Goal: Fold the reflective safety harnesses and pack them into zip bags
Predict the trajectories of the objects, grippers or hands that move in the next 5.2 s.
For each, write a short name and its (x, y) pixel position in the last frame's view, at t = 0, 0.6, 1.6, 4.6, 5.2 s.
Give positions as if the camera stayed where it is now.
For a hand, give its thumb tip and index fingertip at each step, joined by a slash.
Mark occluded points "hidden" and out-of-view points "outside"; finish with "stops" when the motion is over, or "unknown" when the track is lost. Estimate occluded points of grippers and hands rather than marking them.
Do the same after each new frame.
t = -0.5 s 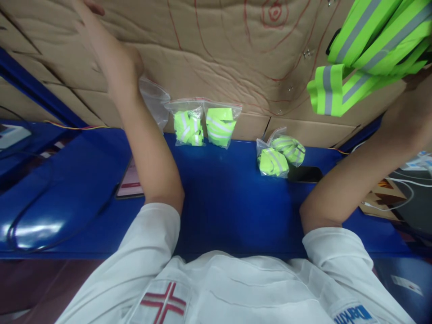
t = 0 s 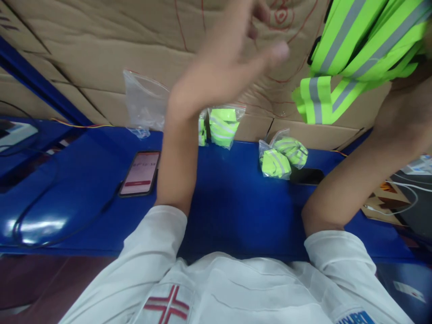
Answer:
neon yellow reflective harness: hidden (285, 66) (285, 62) hidden (247, 166)
left hand: (279, 26)/(271, 11) (280, 64)/(281, 34) (279, 35)/(284, 6) unknown

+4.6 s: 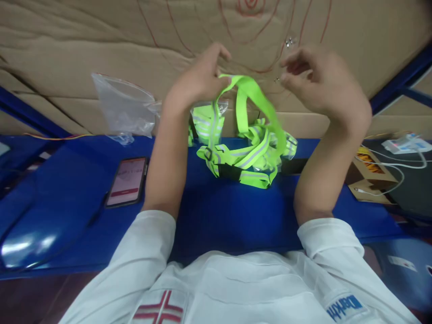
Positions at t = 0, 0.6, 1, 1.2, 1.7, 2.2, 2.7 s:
neon yellow reflective harness: hidden (236, 163) (227, 169) (230, 172) (241, 137) (248, 118) (251, 119)
right hand: (286, 84)/(279, 74) (254, 135)/(244, 136) (236, 187)/(232, 180) (240, 180)/(235, 179) (248, 99)/(243, 108) (266, 88)/(253, 58) (280, 80)/(271, 48)

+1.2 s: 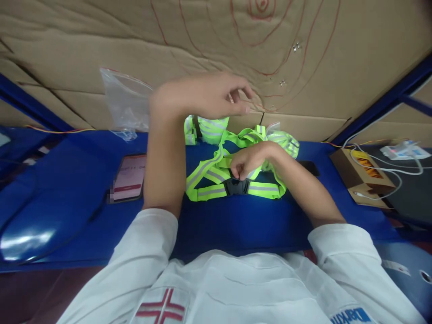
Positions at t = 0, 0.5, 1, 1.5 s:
neon yellow reflective harness: (233, 171) (248, 137) (258, 119) (260, 119)
left hand: (255, 113)/(257, 104) (258, 114)/(263, 112) (269, 86)/(281, 55) (266, 101)/(287, 72)
right hand: (243, 179)/(238, 178) (258, 99)/(251, 108) (277, 90)/(266, 60) (291, 83)/(284, 52)

